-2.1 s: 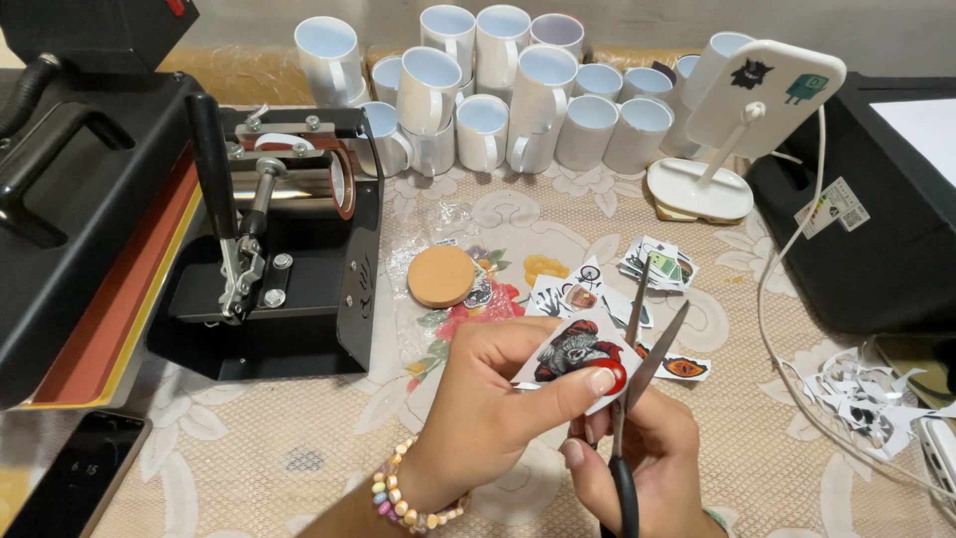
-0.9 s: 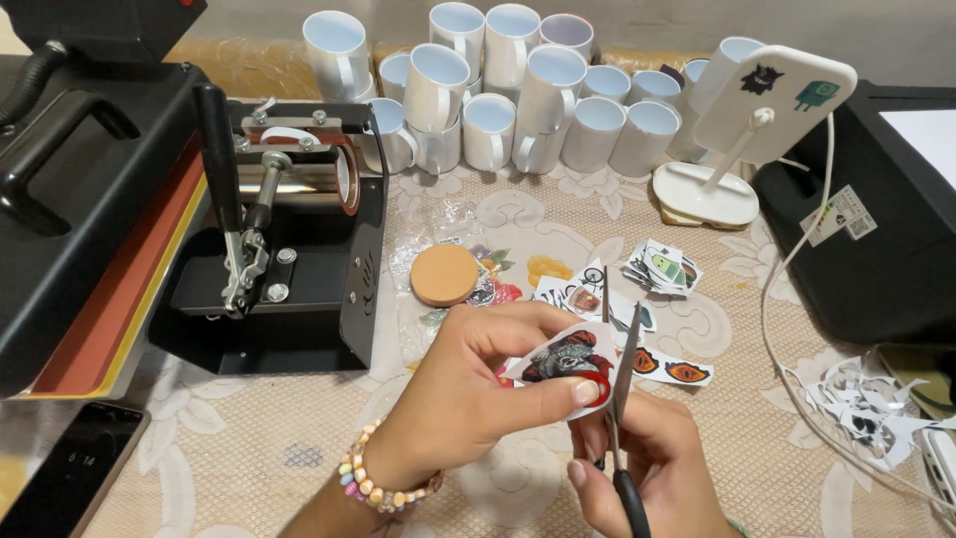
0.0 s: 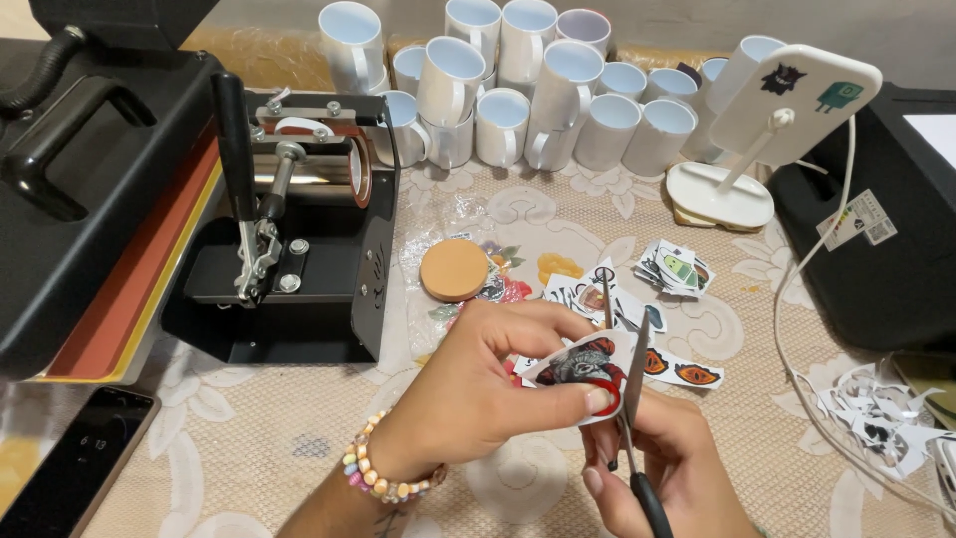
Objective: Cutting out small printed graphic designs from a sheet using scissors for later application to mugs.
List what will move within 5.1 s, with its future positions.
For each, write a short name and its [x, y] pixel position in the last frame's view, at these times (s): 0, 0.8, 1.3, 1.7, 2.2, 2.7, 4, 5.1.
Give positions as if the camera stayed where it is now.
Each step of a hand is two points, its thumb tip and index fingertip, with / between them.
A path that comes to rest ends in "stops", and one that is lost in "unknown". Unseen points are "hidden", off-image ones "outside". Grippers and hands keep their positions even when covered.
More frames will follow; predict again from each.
black-handled scissors: [627, 430] [642, 422] [634, 423] [635, 421] [642, 421] [645, 419] [656, 418] [645, 425]
red and black printed paper design: [581, 374] [607, 364] [594, 370] [592, 371] [604, 375] [607, 378] [612, 357] [596, 366]
left hand: [606, 397]/[581, 407] [615, 368]/[628, 354] [605, 364]/[612, 353] [605, 363]/[612, 355] [612, 367]/[620, 359] [613, 371]/[619, 362] [630, 361]/[632, 388] [613, 373]/[610, 386]
right hand: [583, 463]/[602, 461] [594, 455]/[608, 444] [590, 454]/[592, 422] [587, 451]/[596, 435] [591, 448]/[592, 409] [592, 444]/[592, 412] [600, 449]/[638, 463] [593, 453]/[597, 427]

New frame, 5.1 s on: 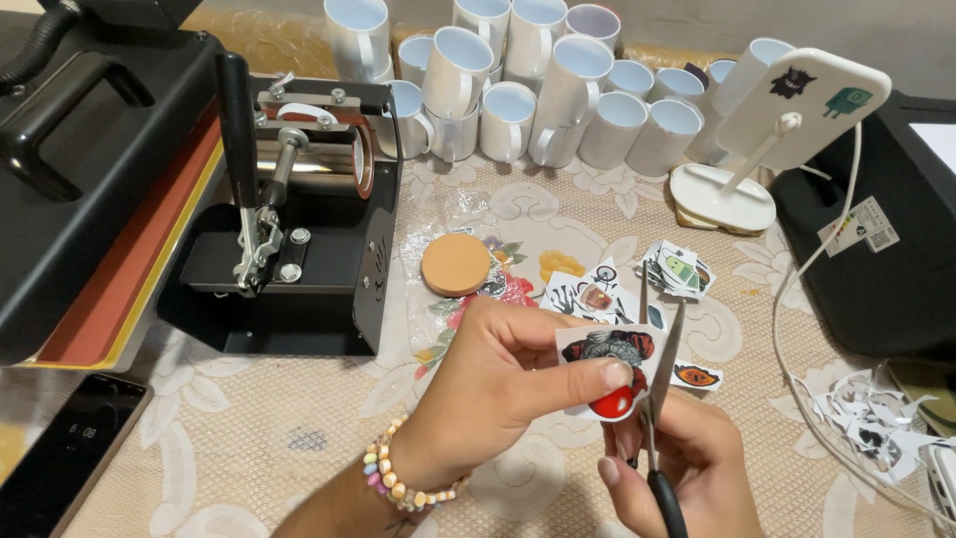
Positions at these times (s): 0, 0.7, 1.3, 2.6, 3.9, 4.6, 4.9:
black-handled scissors: [651, 427] [646, 426] [644, 429] [650, 420] [660, 415] [670, 411] [673, 410]
red and black printed paper design: [609, 368] [603, 372] [594, 374] [607, 368] [626, 379] [646, 386] [651, 387]
left hand: [627, 375]/[623, 389] [623, 378]/[570, 409] [611, 383]/[597, 393] [605, 343]/[609, 353] [617, 357]/[620, 358] [629, 373]/[617, 378] [632, 376]/[612, 378]
right hand: [599, 453]/[603, 428] [598, 457]/[601, 435] [602, 463]/[602, 443] [608, 455]/[639, 463] [613, 455]/[636, 458] [621, 446]/[624, 437] [622, 443]/[635, 446]

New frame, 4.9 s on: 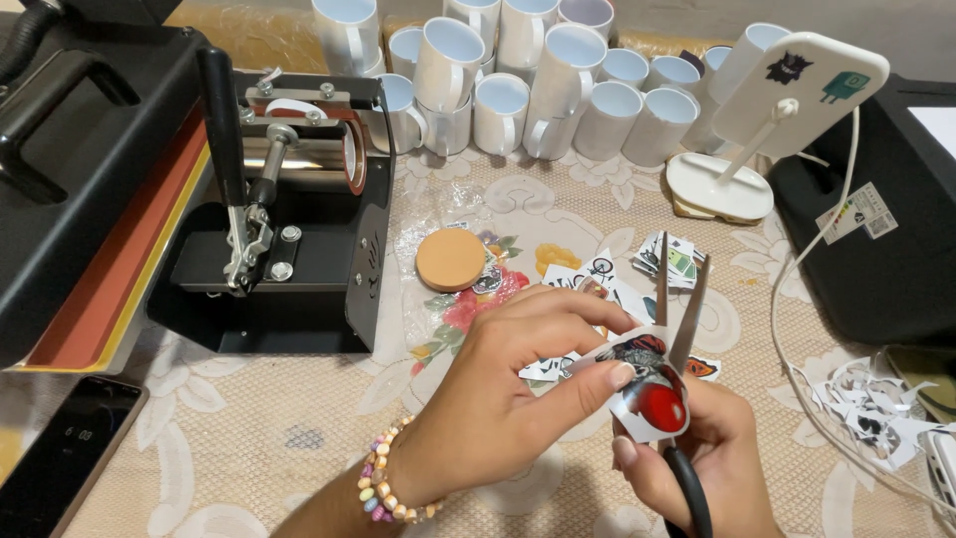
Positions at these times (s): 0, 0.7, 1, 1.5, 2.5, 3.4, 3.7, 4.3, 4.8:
black-handled scissors: [668, 403] [677, 401] [674, 406] [669, 411] [659, 431] [661, 403] [662, 400] [666, 406] [662, 418]
red and black printed paper design: [642, 381] [652, 378] [644, 388] [637, 393] [598, 416] [616, 370] [618, 370] [617, 376] [598, 381]
left hand: [623, 371]/[604, 373] [622, 362]/[623, 354] [624, 369]/[619, 375] [617, 376]/[613, 379] [594, 399]/[587, 397] [624, 356]/[621, 380] [624, 356]/[631, 366] [630, 366]/[627, 387] [614, 373]/[620, 374]
right hand: [617, 437]/[630, 440] [624, 436]/[633, 437] [623, 438]/[633, 431] [614, 432]/[613, 409] [626, 469]/[650, 486] [609, 427]/[606, 384] [611, 423]/[609, 396] [616, 432]/[628, 427] [619, 450]/[654, 463]

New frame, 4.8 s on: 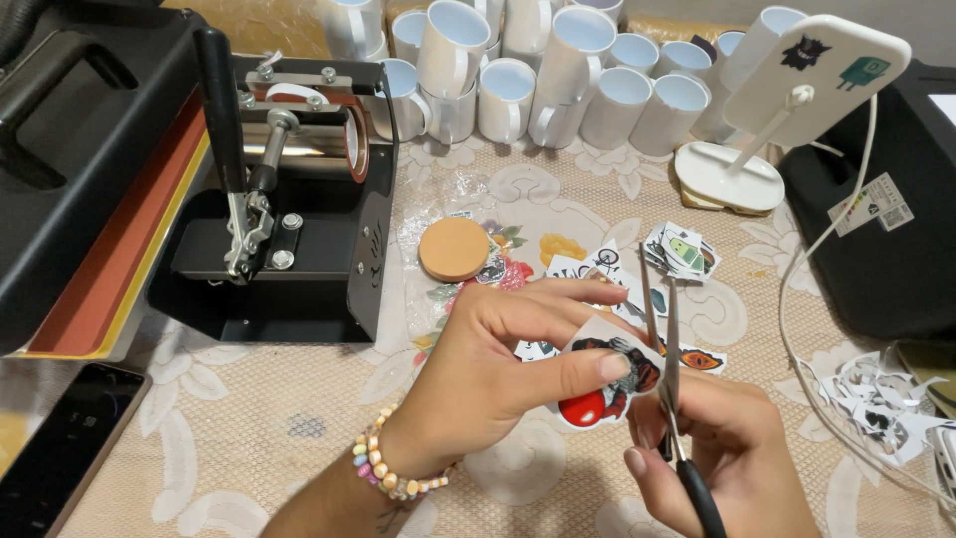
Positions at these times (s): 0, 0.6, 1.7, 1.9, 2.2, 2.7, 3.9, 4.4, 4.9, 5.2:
black-handled scissors: [669, 412] [661, 418] [652, 403] [652, 402] [651, 403] [651, 401] [659, 398] [664, 397] [668, 409] [665, 413]
red and black printed paper design: [605, 375] [584, 384] [599, 342] [597, 341] [594, 338] [595, 336] [605, 347] [611, 353] [605, 359] [600, 364]
left hand: [622, 366]/[627, 368] [608, 381]/[590, 387] [631, 360]/[627, 368] [632, 355]/[627, 375] [626, 356]/[614, 372] [628, 355]/[628, 344] [636, 366]/[619, 368] [640, 371]/[627, 379] [636, 382]/[611, 390] [633, 388]/[598, 396]
right hand: [625, 444]/[660, 458] [630, 458]/[668, 472] [605, 431]/[629, 431] [601, 431]/[627, 435] [603, 433]/[634, 442] [603, 429]/[633, 439] [609, 425]/[636, 434] [614, 423]/[632, 429] [621, 433]/[647, 449] [620, 441]/[654, 458]

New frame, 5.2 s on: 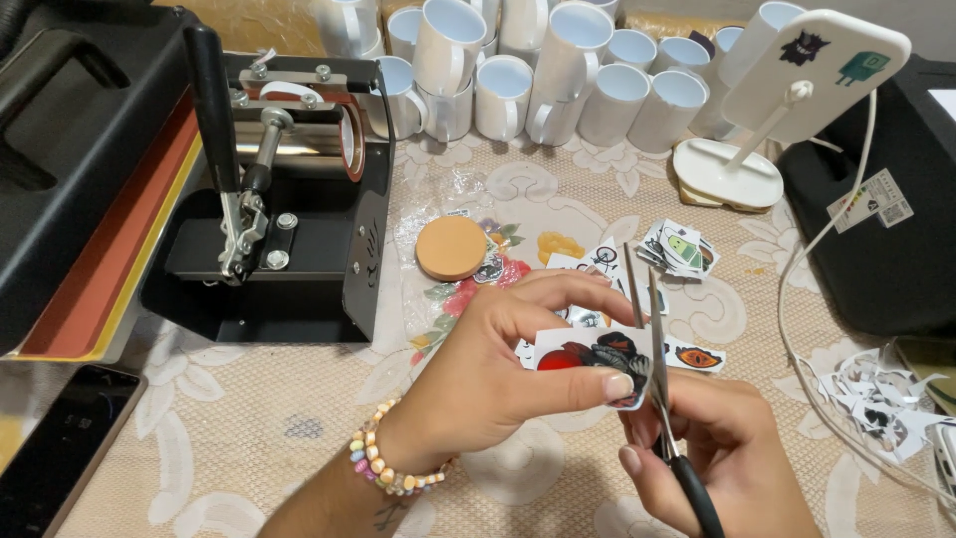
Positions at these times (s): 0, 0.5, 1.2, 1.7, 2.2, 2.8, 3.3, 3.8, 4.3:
red and black printed paper design: [596, 363] [612, 345] [609, 349] [600, 356] [589, 365] [589, 372] [598, 369] [608, 360] [610, 354]
left hand: [629, 387]/[594, 395] [635, 355]/[635, 373] [630, 364]/[634, 354] [624, 370]/[618, 378] [607, 386]/[590, 393] [608, 397]/[595, 395] [615, 387]/[614, 384] [625, 376]/[619, 377] [627, 369]/[626, 370]
right hand: [617, 440]/[651, 456] [602, 425]/[622, 426] [603, 429]/[626, 434] [607, 441]/[637, 452] [613, 460]/[641, 463] [613, 462]/[630, 460] [617, 455]/[612, 417] [614, 443]/[642, 446] [610, 431]/[638, 436]

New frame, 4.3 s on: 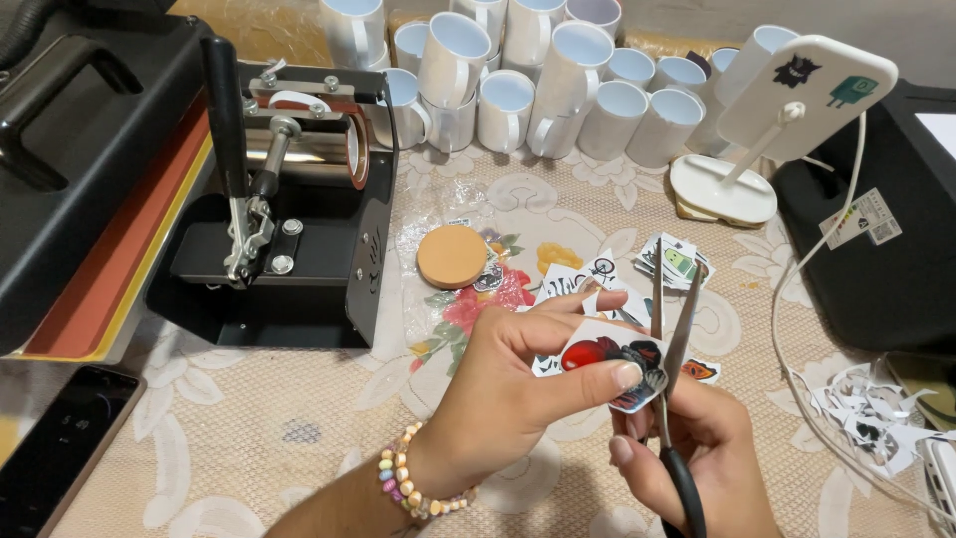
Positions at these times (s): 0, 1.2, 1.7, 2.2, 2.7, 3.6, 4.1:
black-handled scissors: [662, 405] [666, 421] [668, 425] [667, 409] [670, 407] [675, 419] [661, 429]
left hand: [632, 376]/[630, 377] [633, 391]/[627, 396] [635, 396]/[629, 401] [642, 368]/[637, 379] [646, 374]/[648, 373] [631, 380]/[629, 366] [619, 393]/[613, 378]
right hand: [613, 437]/[640, 443] [622, 451]/[651, 466] [621, 457]/[650, 473] [611, 433]/[632, 440] [617, 433]/[639, 442] [632, 455]/[668, 465] [634, 471]/[665, 480]

